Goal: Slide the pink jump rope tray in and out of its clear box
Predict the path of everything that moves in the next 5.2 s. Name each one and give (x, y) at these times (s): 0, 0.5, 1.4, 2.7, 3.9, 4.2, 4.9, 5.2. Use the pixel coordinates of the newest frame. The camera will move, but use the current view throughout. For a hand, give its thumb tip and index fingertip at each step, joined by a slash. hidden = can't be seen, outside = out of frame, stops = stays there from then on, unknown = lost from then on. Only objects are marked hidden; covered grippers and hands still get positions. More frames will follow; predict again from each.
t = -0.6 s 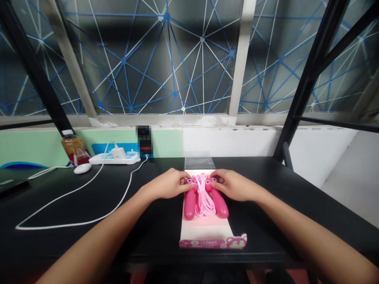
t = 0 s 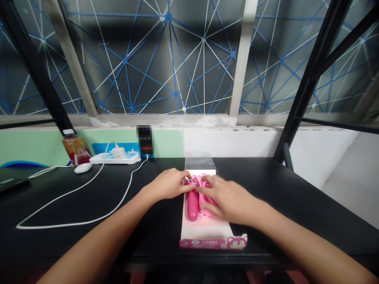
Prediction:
pink jump rope: (201, 198) (198, 193) (202, 182) (203, 171) stops
pink and white cardboard tray: (206, 215) (204, 208) (203, 200) (203, 178) (200, 177) (202, 180) stops
clear plastic box: (200, 163) (199, 163) (201, 169) (203, 176) (201, 175) (202, 177) stops
left hand: (195, 187)/(191, 182) (185, 173)/(189, 166) (187, 178)/(192, 176) (194, 188)/(196, 177) (190, 185)/(194, 179) (191, 189)/(199, 176) (186, 187)/(199, 179) (190, 188)/(200, 181)
right hand: (203, 206)/(197, 190) (207, 212)/(191, 204) (200, 228)/(192, 212) (215, 187)/(211, 171) (216, 204)/(212, 192) (217, 188)/(211, 181) (221, 187)/(207, 175) (216, 186)/(208, 179)

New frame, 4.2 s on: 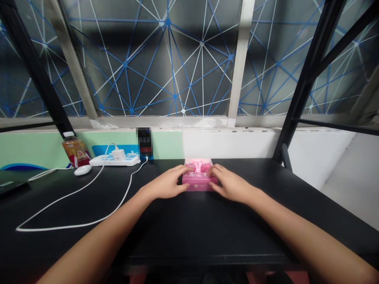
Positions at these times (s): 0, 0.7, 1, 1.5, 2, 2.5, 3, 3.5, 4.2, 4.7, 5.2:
pink jump rope: (199, 168) (199, 168) (199, 168) (200, 172) (199, 187) (203, 203) (202, 199) (202, 201) (200, 199) (197, 192) (196, 193)
pink and white cardboard tray: (199, 177) (199, 178) (200, 179) (199, 184) (201, 206) (204, 214) (204, 214) (204, 214) (204, 214) (204, 214) (202, 211)
clear plastic box: (199, 174) (199, 175) (200, 176) (200, 172) (197, 163) stops
left hand: (188, 185)/(196, 173) (183, 184)/(195, 176) (188, 184)/(197, 178) (192, 180)/(196, 177) (191, 169)/(189, 167) (191, 178)/(190, 176) (192, 188)/(189, 185) (194, 192)/(190, 186) (193, 189)/(189, 183) (187, 169)/(189, 162) (183, 173)/(183, 169)
right hand: (212, 184)/(207, 178) (216, 184)/(203, 173) (211, 182)/(205, 177) (207, 209)/(198, 197) (213, 240)/(195, 240) (211, 187)/(210, 179) (211, 187)/(209, 183) (211, 188)/(207, 185) (202, 194)/(200, 183) (197, 217)/(187, 201) (196, 224)/(185, 202)

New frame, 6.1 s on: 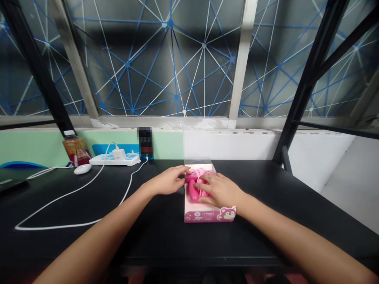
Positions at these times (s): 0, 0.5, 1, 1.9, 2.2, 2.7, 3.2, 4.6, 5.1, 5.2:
pink jump rope: (200, 185) (199, 178) (197, 173) (199, 173) (199, 171) stops
pink and white cardboard tray: (205, 197) (199, 197) (196, 181) (200, 183) (199, 179) (199, 177) (198, 178) stops
clear plastic box: (200, 167) (199, 168) (198, 171) (200, 176) stops
left hand: (185, 180)/(193, 175) (185, 176)/(192, 173) (185, 179)/(190, 179) (191, 204)/(195, 179) (188, 195)/(194, 179) (186, 183)/(190, 178) (184, 186)/(190, 177) stops
right hand: (198, 200)/(195, 186) (197, 248)/(187, 226) (207, 204)/(196, 198) (209, 191)/(208, 172) (211, 187)/(208, 172) (214, 184)/(210, 175) (213, 186)/(209, 176) (209, 184)/(202, 175) (212, 187)/(203, 176) (210, 184)/(203, 177)

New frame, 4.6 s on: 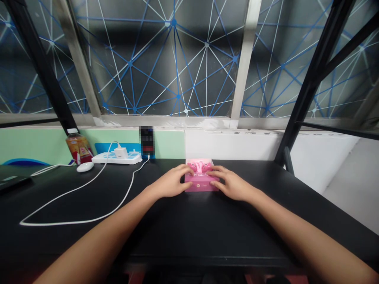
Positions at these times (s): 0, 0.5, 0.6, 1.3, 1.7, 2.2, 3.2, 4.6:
pink jump rope: (200, 168) (200, 168) (200, 168) (203, 174) (202, 172) (202, 191) (202, 193) (203, 182)
pink and white cardboard tray: (201, 177) (202, 179) (202, 179) (203, 182) (200, 186) (203, 210) (203, 209) (204, 201)
clear plastic box: (201, 174) (202, 175) (202, 176) (203, 175) (201, 171) (201, 164) (199, 161) (203, 166)
left hand: (190, 183)/(196, 177) (186, 184)/(196, 177) (188, 184)/(197, 177) (195, 178)/(197, 179) (193, 179)/(195, 174) (192, 169)/(191, 164) (195, 184)/(190, 179) (188, 176)/(194, 174)
right hand: (213, 183)/(206, 174) (217, 185)/(207, 175) (215, 183)/(207, 175) (215, 193)/(207, 175) (210, 210)/(201, 212) (221, 261)/(200, 250) (209, 184)/(209, 180) (204, 251)/(193, 227)

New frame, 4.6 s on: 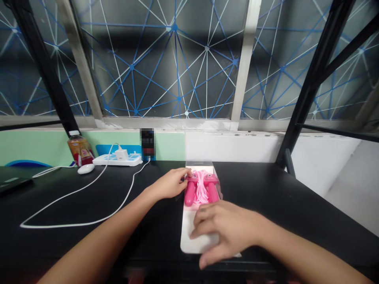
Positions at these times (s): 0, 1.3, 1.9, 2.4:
pink jump rope: (201, 189) (199, 171) stops
pink and white cardboard tray: (202, 207) (198, 179) (199, 183) (199, 183)
clear plastic box: (201, 172) (198, 176) (199, 180) (199, 180)
left hand: (187, 181)/(193, 179) (185, 183)/(190, 179) (188, 192)/(196, 182) (188, 189)/(195, 181)
right hand: (202, 259)/(191, 234) (213, 185)/(211, 181) (215, 191)/(210, 187) (211, 204)/(210, 194)

